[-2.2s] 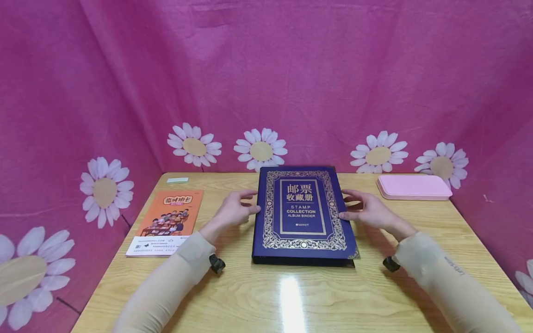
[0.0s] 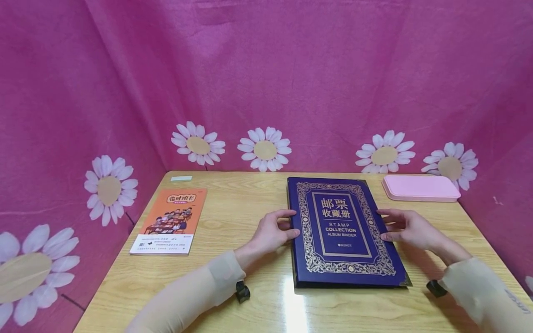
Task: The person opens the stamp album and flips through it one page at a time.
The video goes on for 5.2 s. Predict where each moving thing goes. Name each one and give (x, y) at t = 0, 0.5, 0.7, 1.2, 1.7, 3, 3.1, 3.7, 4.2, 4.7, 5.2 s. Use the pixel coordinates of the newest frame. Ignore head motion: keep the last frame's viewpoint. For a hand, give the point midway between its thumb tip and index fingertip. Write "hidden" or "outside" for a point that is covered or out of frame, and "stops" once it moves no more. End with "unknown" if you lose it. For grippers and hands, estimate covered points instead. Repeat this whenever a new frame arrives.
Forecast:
dark blue stamp album: (341, 229) (343, 227) (344, 226) (339, 225) (335, 227) (311, 231) (307, 230) (301, 231) stops
left hand: (300, 219) (300, 212) (305, 205) (327, 190) (329, 182) (237, 183) (230, 184) (209, 210) (212, 230) (219, 229) (266, 227)
right hand: (376, 221) (381, 209) (383, 196) (353, 166) (323, 159) (353, 211) (356, 213) (369, 220) (371, 221) (370, 219) (361, 204)

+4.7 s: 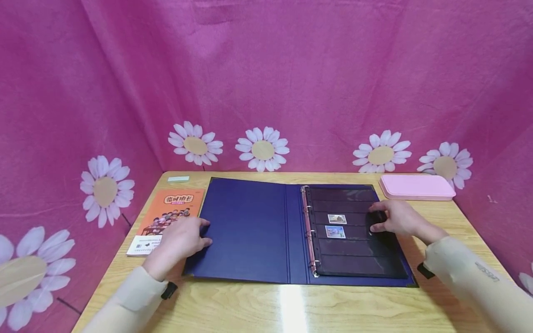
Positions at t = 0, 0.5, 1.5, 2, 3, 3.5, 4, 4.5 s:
left hand: (218, 229) (264, 227) stops
right hand: (368, 218) (359, 203) (355, 195) (354, 189) (363, 180) (374, 207) (374, 198) (367, 181)

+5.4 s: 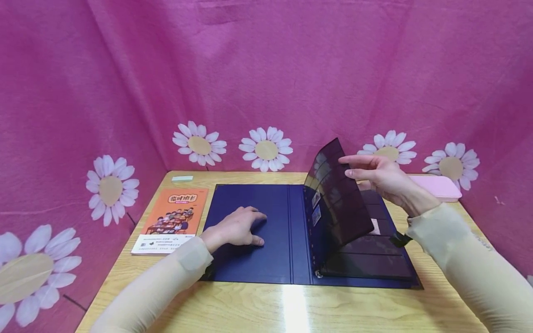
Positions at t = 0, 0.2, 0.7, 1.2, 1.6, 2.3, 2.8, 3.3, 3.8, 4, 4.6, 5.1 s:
left hand: (269, 226) (275, 216) (313, 194) (327, 196) (322, 200) (269, 196) (249, 215) (246, 225) (245, 231) (246, 229) (294, 221) (298, 234)
right hand: (341, 167) (332, 166) (318, 166) (312, 167) (313, 169) (347, 189) (358, 200) (361, 202) (361, 202) (361, 201) stops

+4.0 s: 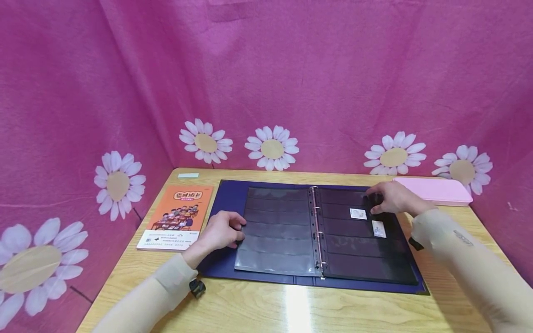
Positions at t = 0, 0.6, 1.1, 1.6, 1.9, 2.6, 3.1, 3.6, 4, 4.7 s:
left hand: (250, 227) (298, 222) (303, 235) stops
right hand: (367, 203) (368, 200) (367, 199) (366, 197) (366, 192) (379, 201) (383, 203) (381, 181) (370, 167) (344, 162)

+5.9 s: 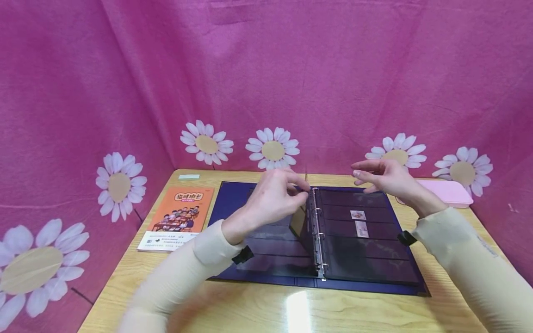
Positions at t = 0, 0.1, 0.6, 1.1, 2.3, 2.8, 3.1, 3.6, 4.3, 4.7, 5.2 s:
left hand: (309, 192) (299, 191) (264, 202) (250, 225) (298, 225) (300, 232) (299, 233) unknown
right hand: (352, 171) (357, 177) (371, 206) (374, 213) (370, 203) (369, 201) (368, 200) (368, 196) (370, 187) (374, 186) (381, 206)

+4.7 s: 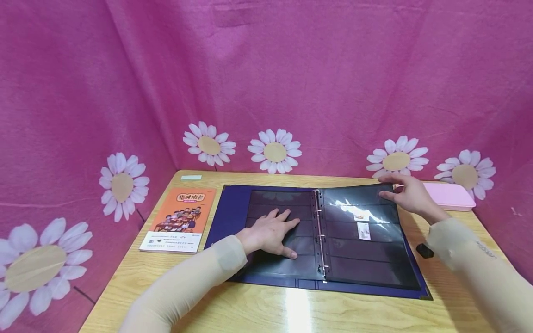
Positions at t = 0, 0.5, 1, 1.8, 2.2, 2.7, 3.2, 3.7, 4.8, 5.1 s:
right hand: (376, 188) (383, 209) (383, 192) (370, 172) (362, 166) (343, 162) (329, 166) (321, 169) (367, 200) (373, 207)

